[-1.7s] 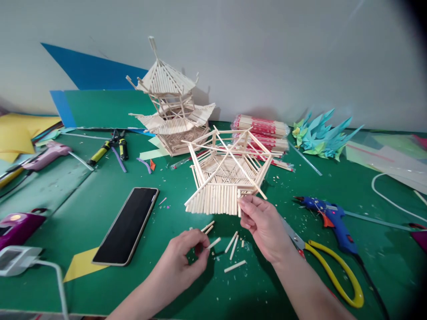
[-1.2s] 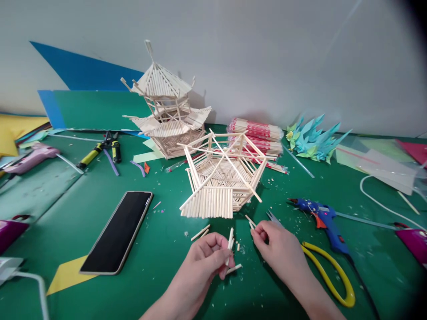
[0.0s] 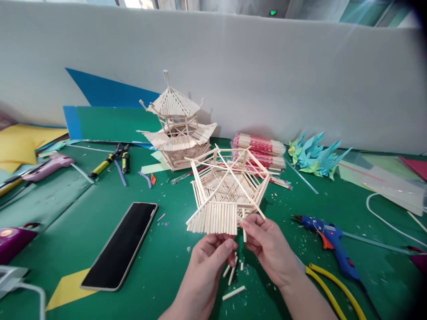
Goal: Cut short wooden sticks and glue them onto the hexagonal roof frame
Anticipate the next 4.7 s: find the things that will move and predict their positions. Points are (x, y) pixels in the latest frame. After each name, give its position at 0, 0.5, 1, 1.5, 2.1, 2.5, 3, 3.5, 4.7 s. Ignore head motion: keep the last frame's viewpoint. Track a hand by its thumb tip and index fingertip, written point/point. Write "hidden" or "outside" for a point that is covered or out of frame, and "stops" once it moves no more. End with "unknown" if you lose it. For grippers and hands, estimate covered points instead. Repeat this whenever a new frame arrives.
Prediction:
scissors with yellow and red handles: (310, 274) (310, 274) (310, 274) (310, 274) (310, 274) (310, 274) (310, 274) (310, 276) (288, 306)
short wooden stick: (244, 226) (238, 220) (238, 220) (238, 221) (238, 221) (245, 237) (257, 269) (255, 277) (243, 277)
left hand: (235, 239)/(235, 241) (236, 232)/(239, 242) (236, 232)/(237, 241) (235, 231)/(240, 244) (236, 231)/(239, 242) (238, 256)/(243, 265) (258, 282)/(270, 289) (258, 276)/(264, 279) (252, 281)/(257, 283)
right hand: (242, 221)/(247, 231) (237, 215)/(241, 223) (238, 214)/(240, 224) (237, 212)/(239, 222) (237, 213)/(239, 223) (244, 228)/(246, 241) (260, 261)/(258, 278) (327, 290)/(326, 275) outside/(288, 287)

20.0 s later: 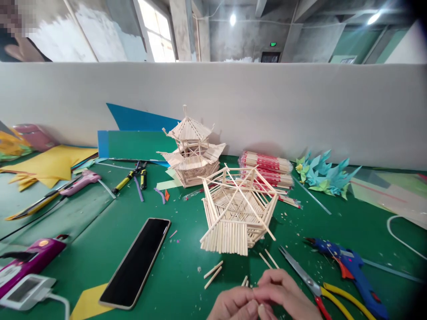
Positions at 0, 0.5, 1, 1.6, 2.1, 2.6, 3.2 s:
short wooden stick: hidden (262, 300) (274, 295) (257, 290) (222, 290) (221, 288) (229, 289)

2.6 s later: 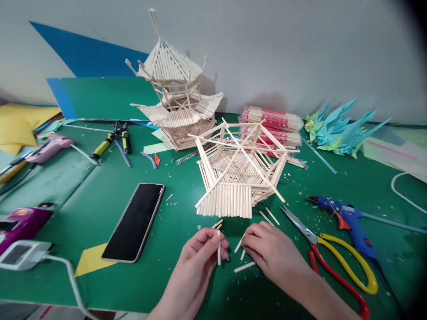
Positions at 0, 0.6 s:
short wooden stick: (219, 248) (227, 250)
left hand: (221, 235)/(221, 238) (231, 236)/(231, 240)

